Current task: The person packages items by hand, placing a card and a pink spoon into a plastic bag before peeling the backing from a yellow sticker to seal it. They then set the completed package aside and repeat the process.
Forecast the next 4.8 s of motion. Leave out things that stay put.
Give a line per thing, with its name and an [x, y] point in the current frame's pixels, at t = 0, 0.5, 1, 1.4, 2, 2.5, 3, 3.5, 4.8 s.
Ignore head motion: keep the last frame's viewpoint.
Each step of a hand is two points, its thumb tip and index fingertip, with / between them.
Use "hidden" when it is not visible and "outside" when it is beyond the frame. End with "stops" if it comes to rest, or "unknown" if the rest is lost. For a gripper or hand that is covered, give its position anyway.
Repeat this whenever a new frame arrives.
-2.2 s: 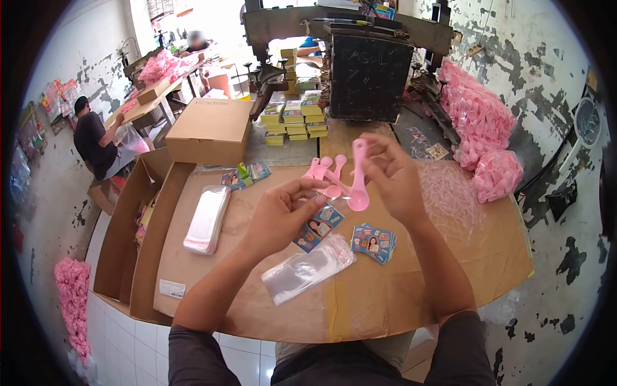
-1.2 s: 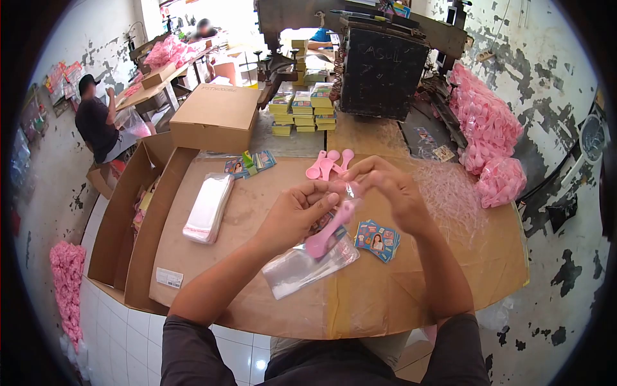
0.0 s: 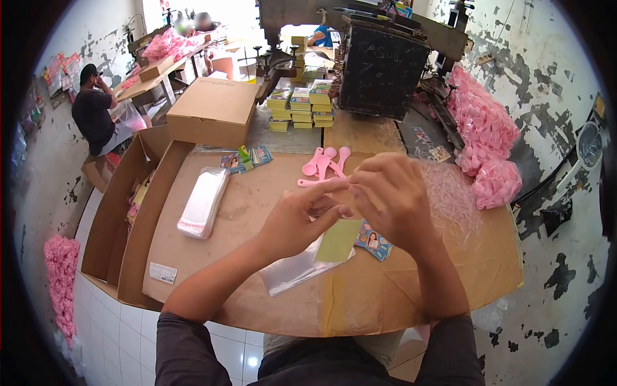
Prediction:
blue picture card with yellow back: [338, 240] [333, 224] [333, 221] [338, 218] [345, 218] [341, 218] [336, 208] [127, 190] hidden
clear plastic bag: [339, 232] [332, 219] [334, 214] [338, 212] [346, 215] [342, 216] [336, 206] [127, 190] hidden
blue picture card with yellow back: [374, 241] [374, 241] [374, 241] [374, 241] [374, 241] [374, 241] [374, 241] [374, 241] [342, 213]
clear plastic bag: hidden hidden hidden hidden hidden hidden hidden [305, 260] [309, 242]
thin adhesive backing strip: [349, 187] [390, 178] [443, 158] hidden hidden hidden hidden hidden hidden
left hand: [342, 211]/[346, 189] [337, 209]/[341, 185] [329, 187]/[332, 171] [327, 185]/[331, 170] [327, 191]/[336, 183] [322, 189]/[330, 182] [320, 191]/[325, 174] [166, 199]/[179, 187] [300, 223]/[298, 211]
right hand: [361, 188]/[362, 178] [398, 167]/[401, 170] [450, 166]/[447, 157] [349, 197]/[342, 180] [366, 190]/[357, 185] [364, 193]/[355, 186] [354, 215]/[346, 195] [380, 225]/[375, 210] [358, 213]/[347, 199]

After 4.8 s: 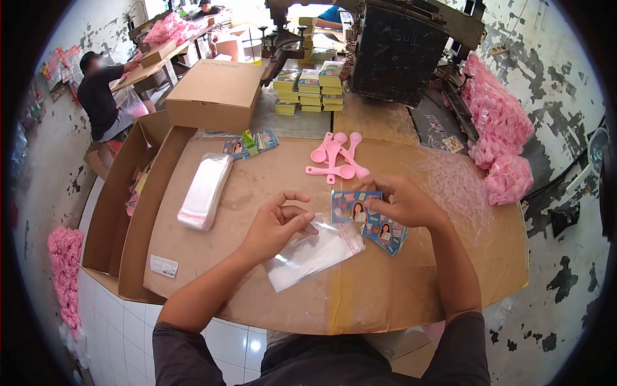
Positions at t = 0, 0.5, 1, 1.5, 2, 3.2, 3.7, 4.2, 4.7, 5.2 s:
pink plastic spoon: [330, 171] [330, 171] [330, 171] [329, 175] [335, 193] hidden hidden hidden hidden hidden
blue picture card with yellow back: [355, 207] [346, 217] [316, 240] [308, 236] [315, 247] hidden [325, 252] [321, 263] [315, 251] [318, 242]
clear plastic bag: [318, 236] [313, 241] [318, 238] [311, 232] [317, 242] [322, 241] [325, 244] [319, 254] [316, 246] [318, 239]
thin adhesive backing strip: hidden hidden hidden hidden hidden hidden hidden [311, 209] [445, 169] hidden
left hand: [309, 216]/[307, 203] [314, 220]/[311, 201] [314, 222]/[313, 201] [307, 219]/[311, 205] [315, 222]/[320, 212] [329, 248]/[332, 209] [318, 229]/[326, 213] [321, 243]/[318, 211] [315, 230]/[318, 205] [310, 217]/[315, 212]
right hand: [371, 206]/[360, 191] [360, 212]/[346, 197] [338, 218]/[333, 215] [335, 181]/[333, 170] [337, 194]/[342, 152] [352, 213]/[350, 203] [341, 212]/[337, 198] [329, 222]/[329, 210] [449, 172]/[445, 173] [375, 208]/[367, 193]

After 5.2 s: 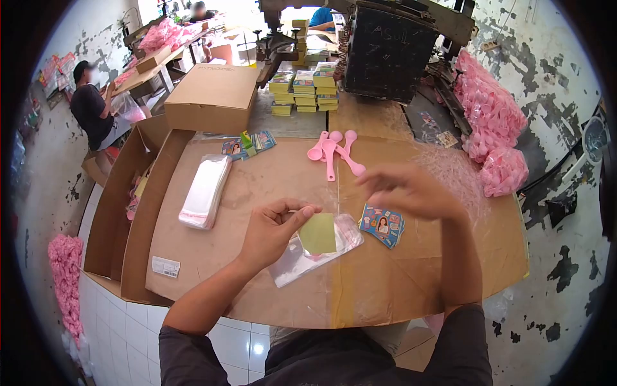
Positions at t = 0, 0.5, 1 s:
right hand: [371, 199]/[363, 185] [334, 208]/[328, 202] [339, 204]/[330, 204]

